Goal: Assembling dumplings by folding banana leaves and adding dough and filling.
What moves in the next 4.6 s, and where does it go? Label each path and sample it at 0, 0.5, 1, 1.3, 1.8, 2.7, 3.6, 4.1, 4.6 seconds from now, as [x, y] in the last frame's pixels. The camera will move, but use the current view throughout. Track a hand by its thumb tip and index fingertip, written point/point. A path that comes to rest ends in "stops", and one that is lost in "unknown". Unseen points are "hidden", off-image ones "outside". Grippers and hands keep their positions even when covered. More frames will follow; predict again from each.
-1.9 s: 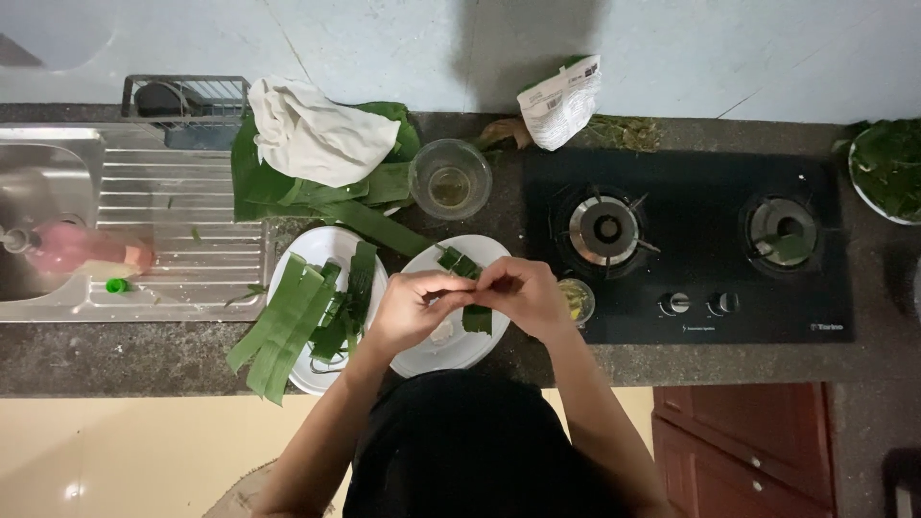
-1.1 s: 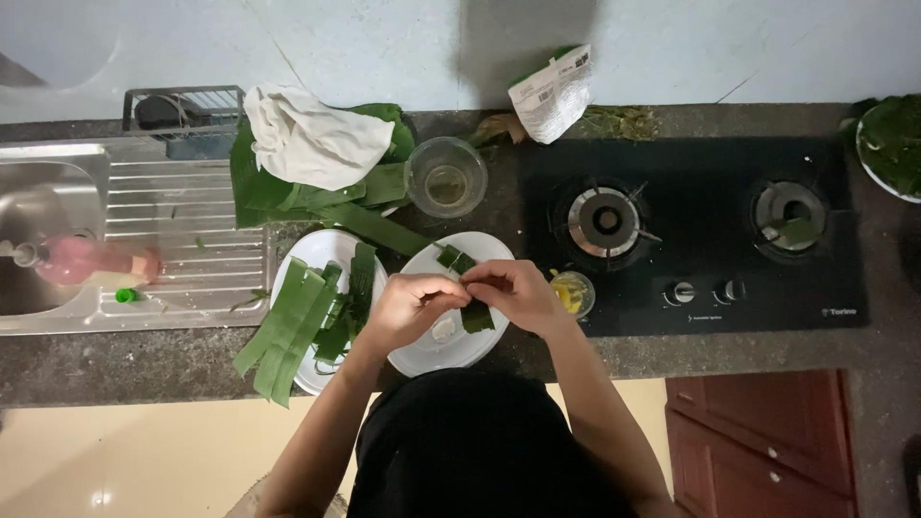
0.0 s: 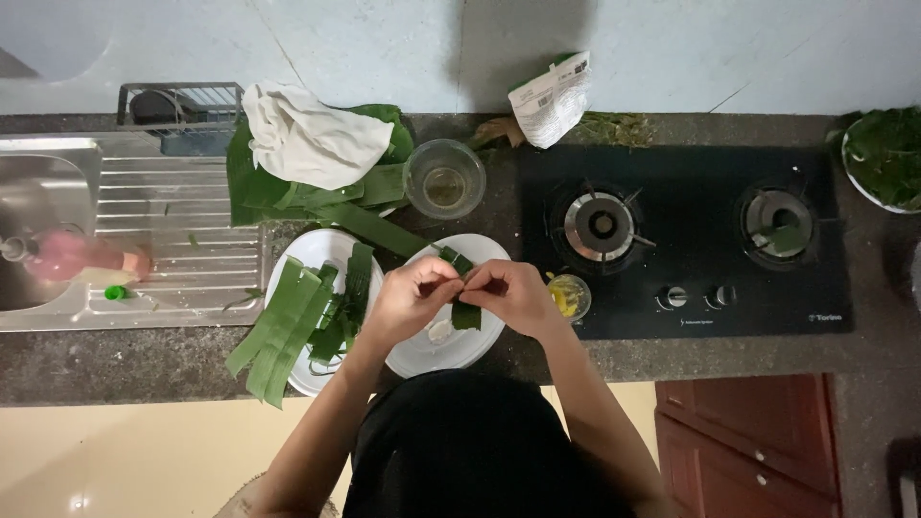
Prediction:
left hand: [460, 285]/[459, 279] [460, 287]/[466, 280] [467, 297]/[472, 283] [468, 298]/[474, 285] [464, 293]/[470, 284] [459, 292]/[466, 287] [463, 302]/[463, 301] [469, 314]/[460, 300] [469, 313]/[461, 301]

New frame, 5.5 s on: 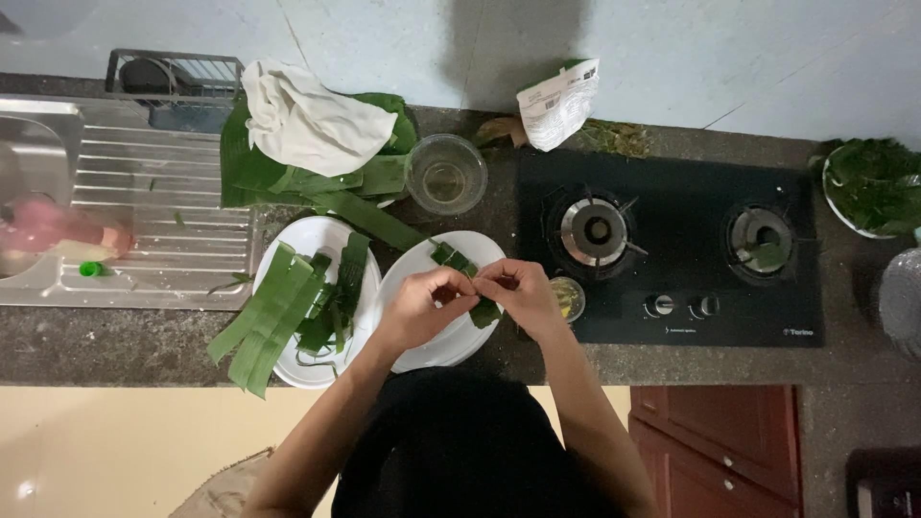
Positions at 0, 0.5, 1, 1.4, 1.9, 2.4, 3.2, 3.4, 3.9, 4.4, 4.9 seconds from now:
small folded banana leaf piece: [484, 309] [483, 310] [488, 310] [490, 315] [492, 317] [493, 312] [489, 302] [487, 295] [484, 293] [480, 296] [504, 268]
left hand: [475, 300]/[472, 293] [471, 303]/[469, 299] [477, 307]/[473, 302] [478, 314]/[473, 310] [479, 319]/[472, 317] [474, 315]/[468, 314] [482, 317]/[473, 292] [477, 304]/[469, 292] [476, 308]/[467, 297] [474, 301]/[464, 298] [449, 277]/[449, 269]
right hand: [475, 278]/[477, 287] [474, 280]/[478, 292] [480, 283]/[485, 299] [482, 288]/[489, 303] [484, 291]/[492, 305] [483, 285]/[495, 299] [487, 276]/[486, 287] [493, 274]/[485, 283] [491, 275]/[484, 287] [482, 303]/[481, 289] [503, 267]/[503, 266]

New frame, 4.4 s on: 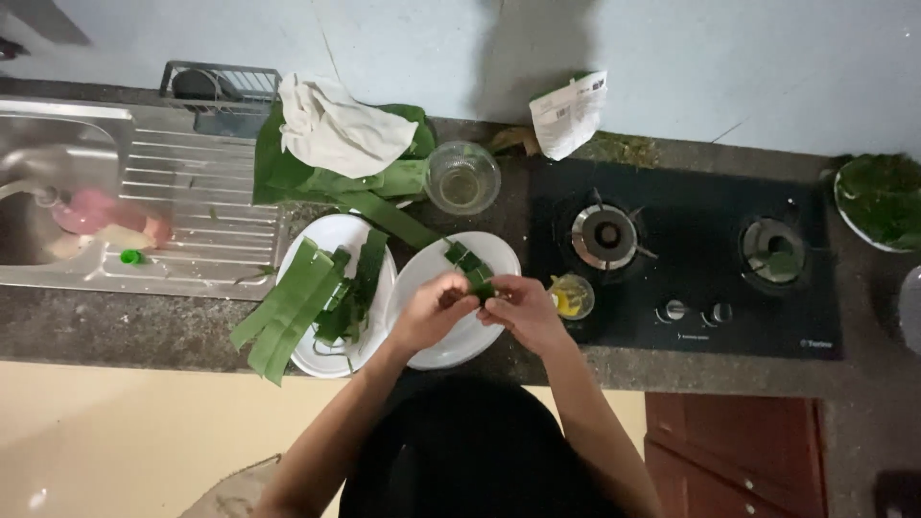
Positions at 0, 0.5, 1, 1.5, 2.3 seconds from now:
small folded banana leaf piece: [482, 292] [505, 267] [464, 286] [453, 298] [453, 298]
left hand: [477, 300]/[468, 298] [453, 278]/[453, 270] [432, 276]/[433, 274] [405, 282]/[406, 280] [339, 312]/[325, 298]
right hand: [485, 302]/[485, 289] [505, 268]/[505, 269] [467, 293]/[469, 277] [481, 275]/[486, 265] [457, 333]/[446, 307]

